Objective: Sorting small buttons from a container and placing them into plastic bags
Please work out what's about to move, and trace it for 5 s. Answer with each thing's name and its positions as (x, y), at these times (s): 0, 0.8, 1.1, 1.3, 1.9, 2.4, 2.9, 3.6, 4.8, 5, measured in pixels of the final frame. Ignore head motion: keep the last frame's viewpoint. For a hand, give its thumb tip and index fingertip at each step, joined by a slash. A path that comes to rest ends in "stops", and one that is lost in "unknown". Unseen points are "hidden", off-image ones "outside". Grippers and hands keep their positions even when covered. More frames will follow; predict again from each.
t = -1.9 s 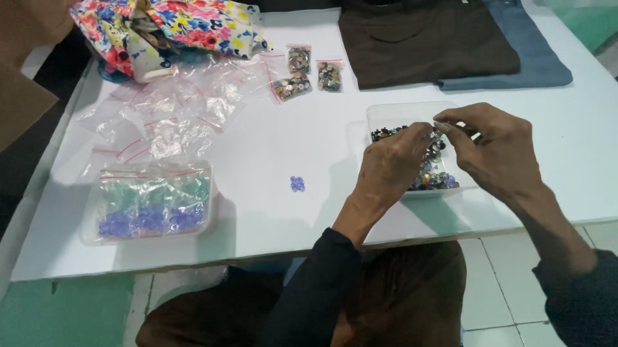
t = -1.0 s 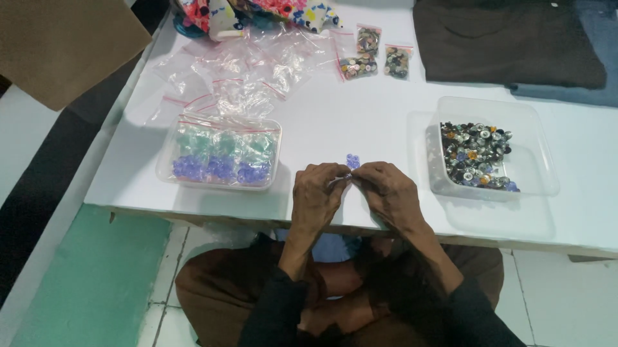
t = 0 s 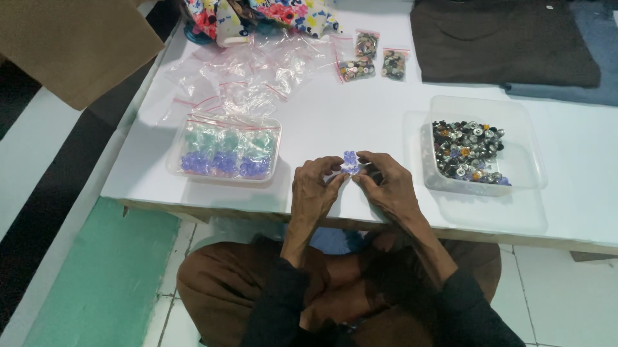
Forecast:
left hand: (347, 176)/(342, 162) (350, 170)/(342, 156) (348, 166)/(341, 153) (353, 173)/(343, 154) (450, 146)/(460, 148) (452, 152)/(464, 139) (395, 171)/(400, 163) (355, 174)/(350, 156) (317, 158)/(317, 147) (320, 157)/(321, 147)
right hand: (356, 175)/(360, 154) (360, 172)/(363, 151) (359, 169)/(363, 148) (363, 167)/(368, 149) (475, 145)/(468, 138) (473, 143)/(468, 133) (400, 166)/(397, 157) (358, 168)/(359, 158) (296, 101)/(293, 97) (303, 88)/(301, 83)

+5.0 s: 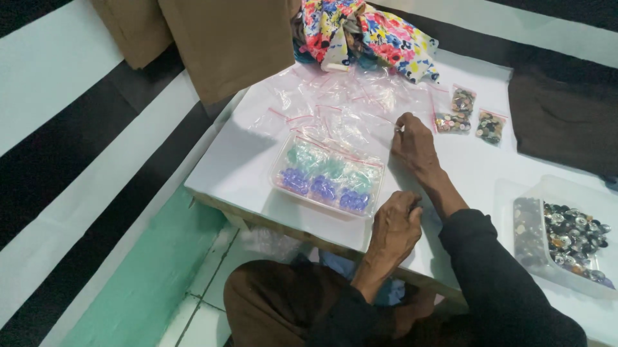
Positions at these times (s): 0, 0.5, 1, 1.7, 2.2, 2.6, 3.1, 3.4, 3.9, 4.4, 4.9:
small clear zip bag with red seal: hidden (458, 113) (479, 192) (509, 211) (522, 223) (517, 217) (524, 224) (526, 224) (496, 218) (469, 187) (459, 193)
left hand: (418, 209)/(420, 198) (434, 214)/(423, 196) (475, 201)/(465, 194) (526, 228)/(516, 219) (523, 238)/(517, 234) (507, 229)/(514, 230) (515, 243)/(536, 226) (497, 241)/(514, 226) (480, 221)/(479, 226) (457, 191)/(457, 190) (448, 190)/(458, 187)
right hand: (401, 132)/(400, 126) (460, 133)/(455, 136) (507, 204)/(499, 197) (518, 224)/(520, 219) (522, 242)/(517, 229) (531, 243)/(517, 229) (547, 232)/(521, 223) (546, 238)/(527, 233) (533, 234)/(508, 215) (448, 218)/(448, 203) (455, 220)/(450, 209)

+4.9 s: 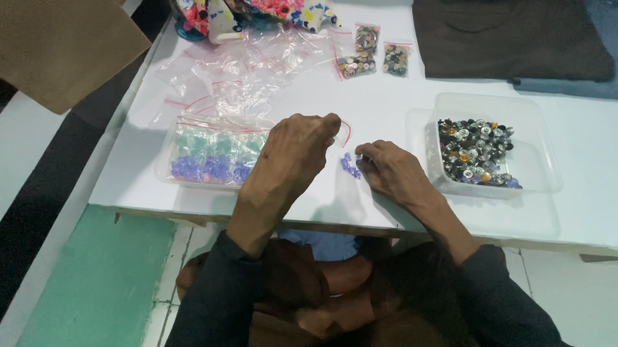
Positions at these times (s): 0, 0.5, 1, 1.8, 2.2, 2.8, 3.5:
small clear zip bag with red seal: (338, 136) (334, 147) (341, 146) (349, 151) (350, 148) (331, 141) (340, 150)
cluster of purple buttons: (350, 166) (350, 166) (350, 166) (350, 166) (350, 166) (352, 168) (368, 158)
pinch of purple buttons: (359, 157) (360, 158) (368, 120) (353, 126) (348, 152) (329, 148) (337, 154)
left hand: (326, 136)/(336, 130) (325, 142)/(326, 140) (333, 138)/(332, 133) (340, 140)/(339, 134) (342, 137)/(342, 133) (318, 134)/(320, 132) (330, 135)/(331, 132)
right hand: (363, 163)/(357, 153) (365, 166)/(356, 157) (365, 129)/(367, 115) (360, 129)/(353, 119) (365, 126)/(353, 120) (366, 174)/(353, 161) (369, 162)/(366, 151)

